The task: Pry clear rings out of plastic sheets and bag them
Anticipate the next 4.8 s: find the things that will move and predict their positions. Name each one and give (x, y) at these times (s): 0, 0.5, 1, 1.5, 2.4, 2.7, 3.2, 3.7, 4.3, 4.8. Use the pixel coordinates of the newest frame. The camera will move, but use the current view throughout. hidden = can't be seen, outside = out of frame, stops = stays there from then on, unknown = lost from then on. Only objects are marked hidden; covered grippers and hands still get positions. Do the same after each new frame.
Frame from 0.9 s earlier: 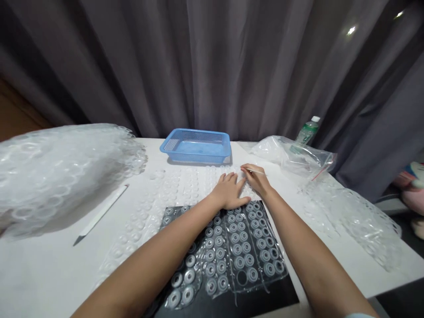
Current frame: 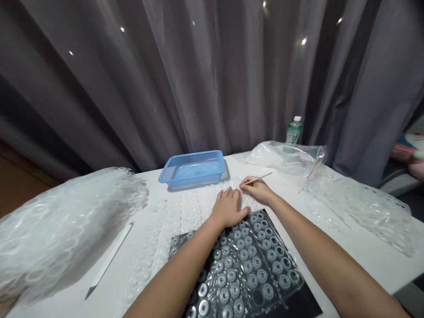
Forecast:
white pry tool: (256, 179) (251, 187) (252, 191) (255, 193) (257, 186) (258, 187) (258, 189) (257, 190) (258, 182) (259, 175)

